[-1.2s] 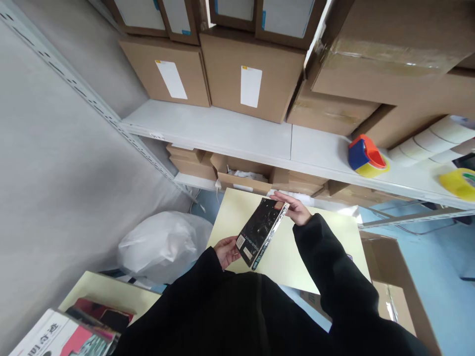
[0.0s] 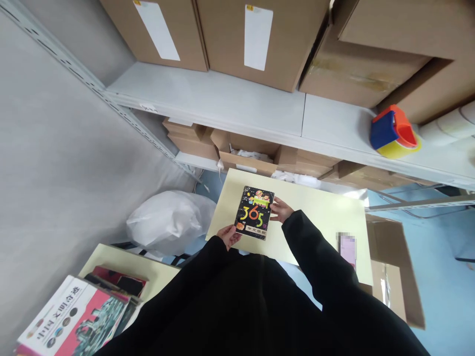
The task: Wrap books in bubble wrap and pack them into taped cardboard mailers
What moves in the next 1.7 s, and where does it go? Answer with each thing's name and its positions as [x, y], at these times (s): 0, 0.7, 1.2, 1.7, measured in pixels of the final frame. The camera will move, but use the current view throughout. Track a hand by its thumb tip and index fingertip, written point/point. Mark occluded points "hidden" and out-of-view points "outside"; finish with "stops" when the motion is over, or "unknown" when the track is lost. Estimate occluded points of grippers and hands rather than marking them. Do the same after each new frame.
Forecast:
black 365 book: [255, 212] [240, 193] [236, 185] [233, 183]
left hand: [238, 226]/[237, 226] [226, 208]/[225, 204] [224, 197]/[224, 196] [223, 197]/[221, 195]
right hand: [270, 206]/[269, 199] [251, 190]/[254, 185] unknown

